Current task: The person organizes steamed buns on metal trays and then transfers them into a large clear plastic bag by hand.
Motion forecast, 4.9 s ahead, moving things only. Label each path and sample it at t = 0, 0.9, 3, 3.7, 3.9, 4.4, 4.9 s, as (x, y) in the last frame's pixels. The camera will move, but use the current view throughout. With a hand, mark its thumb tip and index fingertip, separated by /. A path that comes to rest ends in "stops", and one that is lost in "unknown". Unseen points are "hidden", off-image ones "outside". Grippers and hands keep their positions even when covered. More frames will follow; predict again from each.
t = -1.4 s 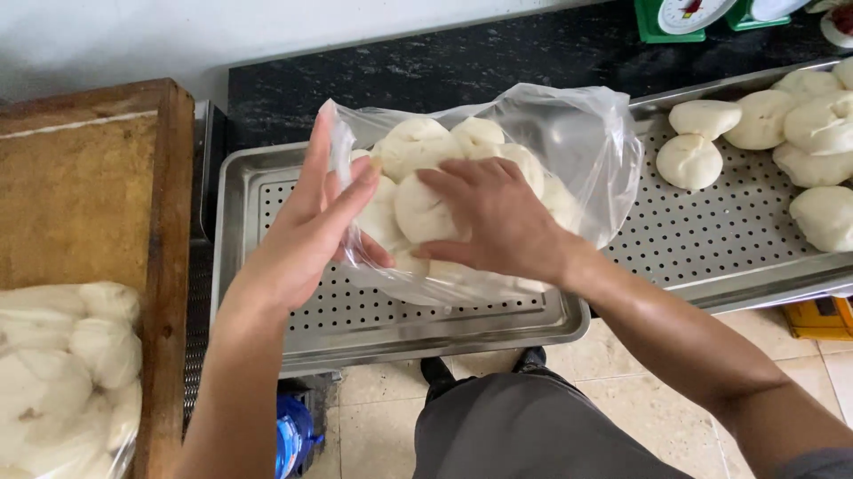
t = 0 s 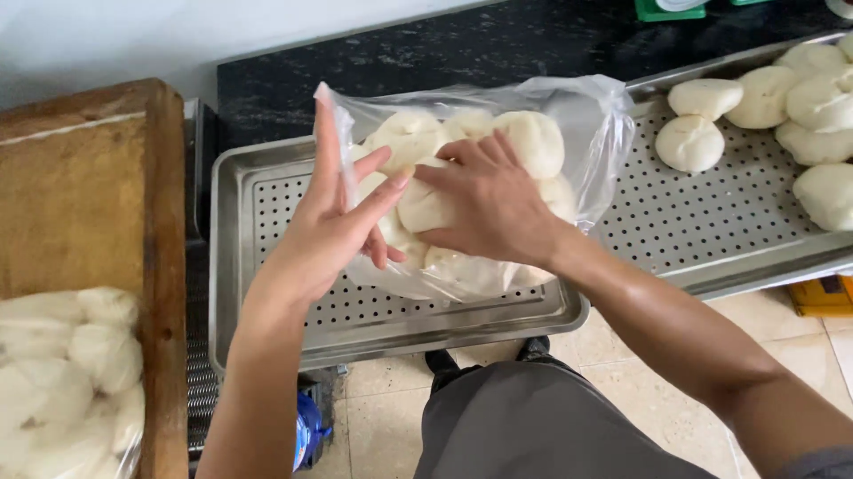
clear plastic bag of steamed buns: (469, 194) (466, 205) (458, 222) (446, 210) (421, 217) (415, 213) (408, 210)
left hand: (397, 179)/(312, 94) (397, 172)/(314, 96) outside (413, 143)/(391, 139) (379, 139)/(358, 141) (397, 174)/(371, 188) (378, 151)/(376, 152)
right hand: (425, 243)/(416, 170) (476, 182)/(493, 117) outside/(418, 76) (395, 92)/(408, 91) (377, 107)/(385, 109) (373, 122)/(379, 120) (401, 201)/(383, 159)

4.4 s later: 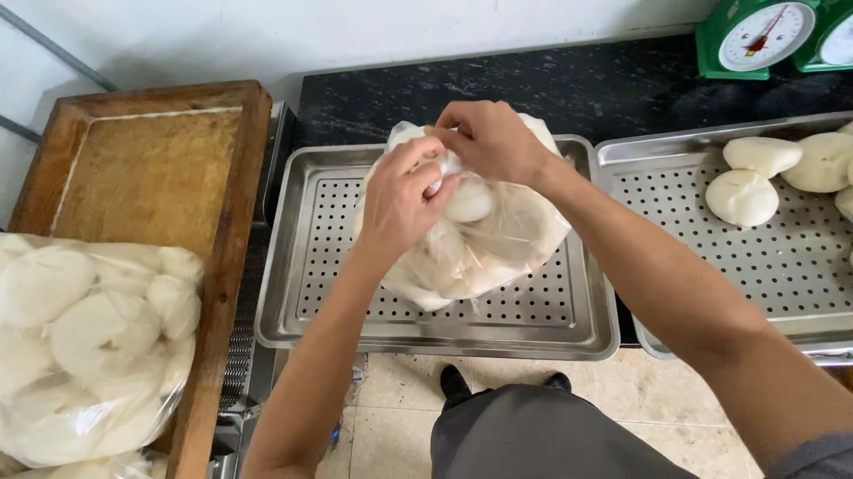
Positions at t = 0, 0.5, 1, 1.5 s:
left hand: (454, 178)/(430, 187) (438, 159)/(435, 161) (425, 152)/(423, 163) (421, 171)/(438, 160)
right hand: (439, 133)/(443, 133) (455, 203)/(445, 163) (474, 209)/(474, 196) (449, 165)/(442, 153)

